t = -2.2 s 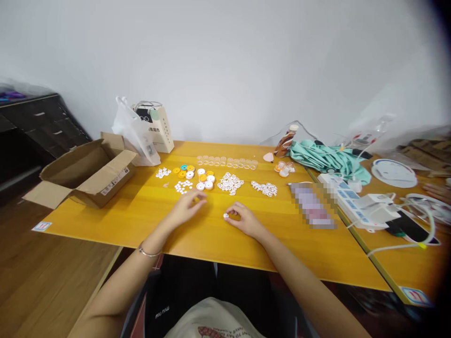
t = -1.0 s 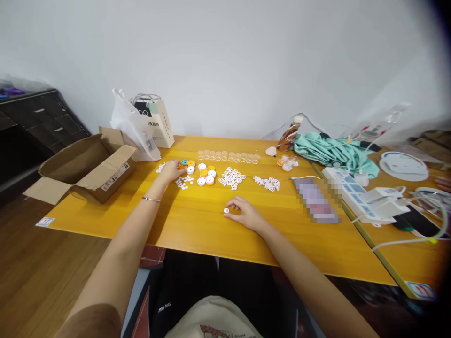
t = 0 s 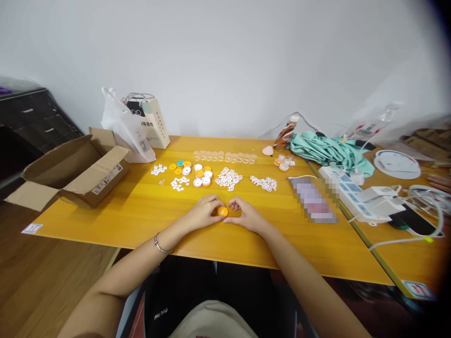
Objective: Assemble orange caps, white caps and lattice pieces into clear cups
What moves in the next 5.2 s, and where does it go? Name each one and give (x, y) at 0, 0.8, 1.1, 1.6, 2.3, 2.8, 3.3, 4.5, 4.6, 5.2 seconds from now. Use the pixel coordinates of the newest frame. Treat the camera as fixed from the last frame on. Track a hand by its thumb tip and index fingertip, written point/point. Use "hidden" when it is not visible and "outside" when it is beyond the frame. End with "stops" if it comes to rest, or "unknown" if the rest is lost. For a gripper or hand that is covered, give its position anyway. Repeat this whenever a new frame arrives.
left hand: (224, 216)/(225, 209) (161, 178)/(160, 178) (164, 180)/(161, 180) (163, 177)/(163, 177) (216, 194)/(218, 192) (218, 202)/(223, 199) (219, 202)/(224, 200) (219, 201)/(219, 202) (219, 201)/(220, 202) (214, 208)/(218, 197)
right hand: (224, 220)/(228, 208) (224, 212)/(227, 207) (225, 212)/(227, 207) (224, 212)/(227, 208) (220, 210)/(220, 204) (219, 209)/(221, 204) (220, 208)/(224, 206) (220, 208)/(218, 203) (220, 208)/(218, 203) (222, 208)/(221, 194)

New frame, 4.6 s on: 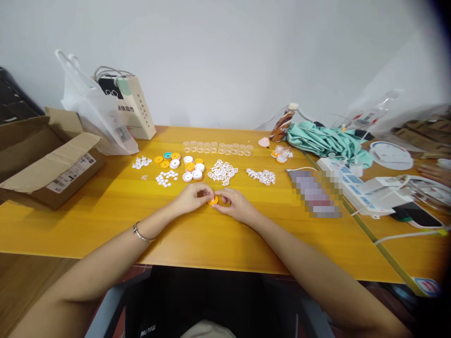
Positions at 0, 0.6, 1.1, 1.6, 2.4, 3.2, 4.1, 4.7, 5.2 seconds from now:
left hand: (213, 197)/(214, 198) (207, 205)/(212, 193) (208, 204)/(213, 198) (206, 204)/(214, 201) (205, 205)/(214, 201) (206, 209)/(214, 204) (207, 211)/(214, 205) (182, 179)/(183, 179) (175, 178)/(177, 180)
right hand: (214, 205)/(211, 199) (216, 205)/(214, 189) (216, 204)/(214, 199) (216, 204)/(212, 200) (217, 203)/(211, 202) (216, 204)/(212, 205) (216, 206)/(213, 206) (216, 206)/(217, 197) (215, 206)/(217, 198)

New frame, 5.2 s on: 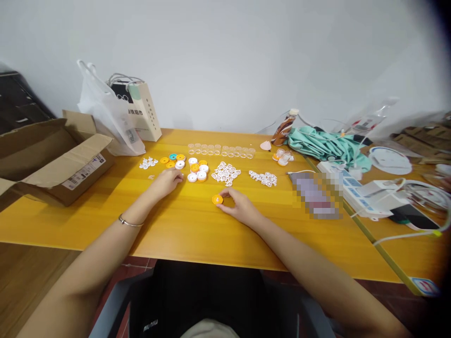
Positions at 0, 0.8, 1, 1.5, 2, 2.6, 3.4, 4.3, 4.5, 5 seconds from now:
left hand: (180, 178)/(182, 180) (214, 200)/(216, 202) (212, 201)/(216, 202) (203, 192)/(211, 190) (182, 177)/(182, 179) (185, 181)/(186, 183) (187, 187)/(187, 186) (217, 198)/(219, 196) (215, 201)/(218, 198) (212, 206)/(216, 203)

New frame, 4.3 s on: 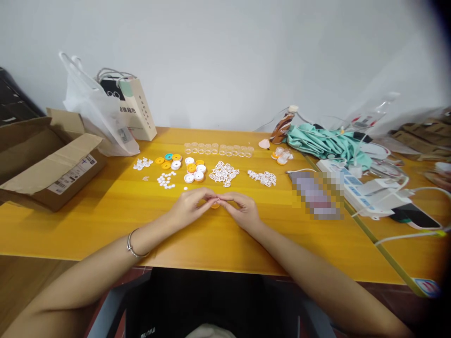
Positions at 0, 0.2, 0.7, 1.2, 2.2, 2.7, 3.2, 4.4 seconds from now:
orange round cap: (215, 205) (215, 205) (215, 202) (214, 203) (213, 203) (218, 195) stops
white round cap: (199, 176) (199, 176) (199, 176) (199, 176) (199, 176) (199, 176) (199, 176) (211, 191)
tiny white gear: hidden hidden hidden hidden (210, 203) (215, 197) stops
left hand: (214, 201)/(216, 199) (212, 203)/(215, 200) (210, 208)/(213, 205) (210, 209)/(212, 206) (212, 208)/(213, 198) (218, 202)/(218, 192) (206, 182)/(201, 174) (209, 192)/(215, 184)
right hand: (219, 203)/(214, 200) (221, 200)/(217, 200) (222, 202)/(216, 202) (223, 204)/(215, 204) (219, 208)/(215, 202) (220, 201)/(219, 189) stops

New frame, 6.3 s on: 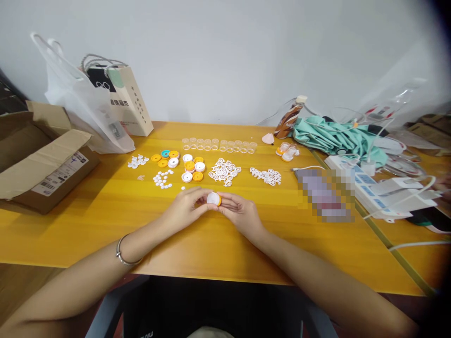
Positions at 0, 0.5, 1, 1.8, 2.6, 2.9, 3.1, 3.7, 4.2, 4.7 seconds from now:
white round cap: (213, 199) (213, 201) (212, 201) (211, 199) (214, 203) (215, 204) (214, 204) (214, 201) (211, 200) (195, 202)
left hand: (217, 206)/(216, 197) (217, 207)/(216, 199) (215, 209)/(217, 197) (211, 207)/(216, 193) (211, 210)/(219, 199) (210, 209)/(216, 198) (210, 211)/(216, 197) (213, 209)/(216, 197) (213, 208)/(215, 195) (196, 207)/(200, 200)
right hand: (217, 208)/(215, 194) (217, 210)/(214, 195) (216, 210)/(213, 196) (217, 209)/(225, 195) (217, 212)/(222, 194) (217, 213)/(220, 196) (217, 216)/(217, 196) stops

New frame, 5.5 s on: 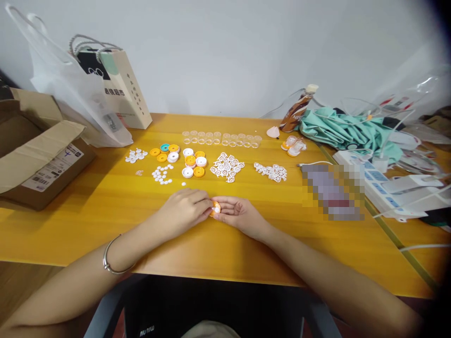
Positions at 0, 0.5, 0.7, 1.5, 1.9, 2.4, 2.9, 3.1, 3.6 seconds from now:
white round cap: hidden hidden hidden (198, 197) (208, 199) (209, 200) (213, 204) (215, 206) (216, 208)
tiny white gear: (217, 210) (219, 210) (220, 207) (224, 203) (224, 204) (222, 207) hidden hidden hidden
left hand: (211, 209)/(210, 208) (209, 211)/(213, 208) (207, 212)/(213, 208) (198, 202)/(206, 194) (206, 204)/(213, 190) (208, 204)/(216, 194) (211, 209)/(220, 199) (212, 211)/(221, 199) (214, 213)/(224, 203)
right hand: (214, 217)/(209, 202) (217, 217)/(211, 200) (219, 215)/(213, 199) (222, 209)/(217, 196) (222, 211)/(216, 197) (219, 214)/(214, 198) (217, 216)/(210, 200) (216, 217)/(210, 200) (217, 215)/(214, 196)

